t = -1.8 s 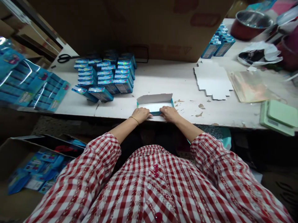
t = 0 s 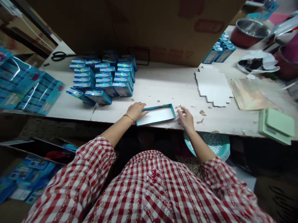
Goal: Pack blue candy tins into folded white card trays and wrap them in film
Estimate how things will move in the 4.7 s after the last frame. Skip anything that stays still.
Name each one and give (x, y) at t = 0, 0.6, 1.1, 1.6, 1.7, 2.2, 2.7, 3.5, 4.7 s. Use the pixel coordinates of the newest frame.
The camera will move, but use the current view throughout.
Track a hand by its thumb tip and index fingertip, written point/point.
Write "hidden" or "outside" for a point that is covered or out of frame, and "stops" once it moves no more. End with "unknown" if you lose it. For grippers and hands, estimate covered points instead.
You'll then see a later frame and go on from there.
folded blue and white card tray: (156, 115) (152, 109) (155, 114) (155, 114) (155, 114) (155, 114) (155, 114) (159, 114) (157, 113)
bunch of four blue candy tins: (123, 82) (123, 82) (124, 82) (131, 83) (129, 83) (158, 94) (160, 95) (159, 99) (159, 99)
pair of blue candy tins: (125, 68) (125, 68) (125, 68) (125, 68) (125, 68) (125, 68) (125, 68) (125, 68) (134, 78)
left hand: (147, 111)/(145, 107) (144, 108)/(139, 100) (115, 94)/(112, 87) (117, 76)/(120, 72) (115, 76)/(119, 72) (147, 88)/(147, 80) (148, 88)/(150, 83) (153, 109)/(150, 99) (150, 114)/(146, 106)
right hand: (177, 109)/(179, 106) (148, 102)/(156, 91) (119, 91)/(114, 75) unknown

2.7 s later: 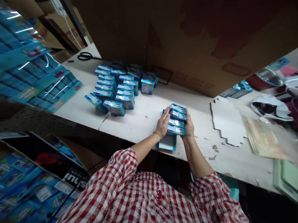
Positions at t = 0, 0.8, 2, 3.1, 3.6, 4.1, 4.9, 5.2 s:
folded blue and white card tray: (169, 140) (171, 139) (169, 137) (168, 133) stops
pair of blue candy tins: (148, 85) (148, 85) (165, 107) (169, 138) (169, 140) stops
clear film bag: (262, 137) (262, 137) (262, 137) (262, 137) (261, 139) (235, 136) (171, 129) (166, 132)
left hand: (170, 114)/(171, 107) (166, 133)/(165, 121) (164, 138)/(160, 128) (168, 124)/(162, 114) (180, 127)/(171, 114) (188, 134)/(182, 119) (179, 131)/(175, 126) (173, 144)/(167, 127)
right hand: (190, 114)/(187, 106) (161, 103)/(162, 91) (165, 118)/(169, 89) (214, 131)/(214, 124) (254, 149)/(255, 149) unknown

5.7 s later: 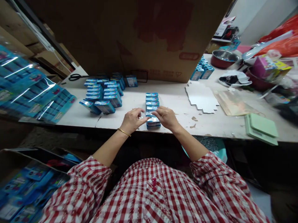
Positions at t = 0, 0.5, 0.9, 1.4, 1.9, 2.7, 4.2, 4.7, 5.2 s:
folded blue and white card tray: (153, 118) (153, 118) (153, 118) (153, 118) (151, 129) (151, 125) (151, 124) (150, 127) (150, 123)
bunch of four blue candy tins: (152, 103) (152, 103) (152, 103) (152, 103) (151, 115) (154, 112) (153, 111) (152, 115) (152, 110)
pair of blue candy tins: (153, 121) (153, 121) (153, 121) (153, 121) (150, 135) (149, 131) (149, 131) (148, 136) (149, 131)
clear film bag: (148, 113) (148, 98) (150, 63) (152, 92) (152, 98) (154, 96) (156, 101) (154, 103) (154, 104)
left hand: (149, 117)/(145, 112) (137, 96)/(134, 91) (136, 79)/(136, 76) (145, 99)/(147, 98) (145, 107)/(145, 107) (148, 105)/(148, 106) (146, 114)/(143, 118) (145, 117)/(143, 119) (143, 119)/(140, 121)
right hand: (151, 113)/(154, 117) (167, 102)/(165, 98) (166, 77)/(168, 74) (159, 98)/(158, 101) unknown

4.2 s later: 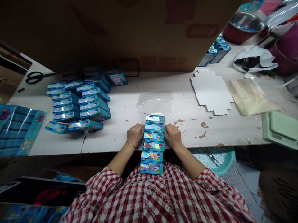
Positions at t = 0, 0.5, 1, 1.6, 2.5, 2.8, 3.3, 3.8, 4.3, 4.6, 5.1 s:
folded blue and white card tray: (153, 147) (152, 150) (152, 151) (152, 152) (152, 157) (146, 141) (146, 141) (146, 141) (147, 137) (148, 135) (148, 133)
bunch of four blue candy tins: (154, 133) (153, 135) (153, 136) (153, 137) (153, 144) (146, 129) (146, 129) (146, 129) (153, 129) (154, 127) (152, 125)
pair of blue candy tins: (152, 162) (151, 165) (152, 166) (152, 167) (152, 168) (145, 147) (145, 147) (145, 147) (131, 138) (132, 136) (131, 134)
clear film bag: (155, 110) (153, 112) (153, 116) (153, 124) (151, 141) (147, 129) (146, 130) (144, 131) (145, 133) (147, 131) (146, 129)
left hand: (144, 127)/(141, 132) (143, 130)/(141, 131) (141, 135)/(138, 138) (139, 147)/(139, 148) (138, 163)/(138, 167) (134, 146)/(134, 147) (136, 146)/(134, 148) (135, 154)/(137, 153) (120, 139)/(124, 131) (125, 145)/(124, 134) (125, 149)/(123, 135)
right hand: (165, 128)/(166, 133) (165, 128)/(165, 131) (164, 138)/(164, 140) (166, 147)/(166, 149) (163, 162)/(163, 165) (152, 160)/(151, 162) (147, 155)/(141, 153) (161, 121)/(157, 119) (169, 115)/(167, 119) (167, 128)/(166, 127) (162, 130)/(164, 127)

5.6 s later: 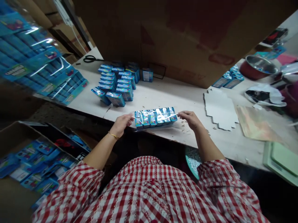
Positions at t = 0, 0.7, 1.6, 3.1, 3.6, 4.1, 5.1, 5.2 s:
folded blue and white card tray: (156, 122) (104, 97) (82, 95) stops
bunch of four blue candy tins: (163, 116) (105, 79) (85, 83) stops
pair of blue candy tins: (142, 119) (70, 103) (75, 94) stops
clear film bag: (156, 118) (101, 89) (81, 89) stops
left hand: (133, 115)/(134, 119) (20, 94)/(33, 98) (54, 97)/(53, 96) unknown
right hand: (180, 114)/(179, 117) (102, 53)/(113, 58) (99, 72)/(100, 73) (216, 124)/(217, 117) (216, 125)/(215, 123) (218, 121)/(217, 123) (209, 122)/(211, 123) (215, 121)/(214, 122)

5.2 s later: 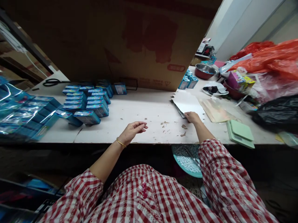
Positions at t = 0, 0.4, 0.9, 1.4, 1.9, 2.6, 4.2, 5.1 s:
flat white card blank: (188, 105) (155, 115) (140, 118) (138, 116) (126, 116) (130, 116) (139, 118) (133, 122)
left hand: (145, 125)/(147, 125) (142, 124)/(145, 124) (129, 129)/(129, 128) (127, 127)/(126, 127) (125, 127)/(126, 128) (124, 127)/(124, 128) (121, 119)/(120, 116) (128, 135)/(129, 136)
right hand: (186, 115)/(187, 116) (153, 125)/(151, 127) (154, 122)/(157, 121) (156, 121)/(158, 117) (148, 129)/(143, 120) (148, 124)/(147, 116) (148, 161)/(150, 153) (140, 142)/(140, 141)

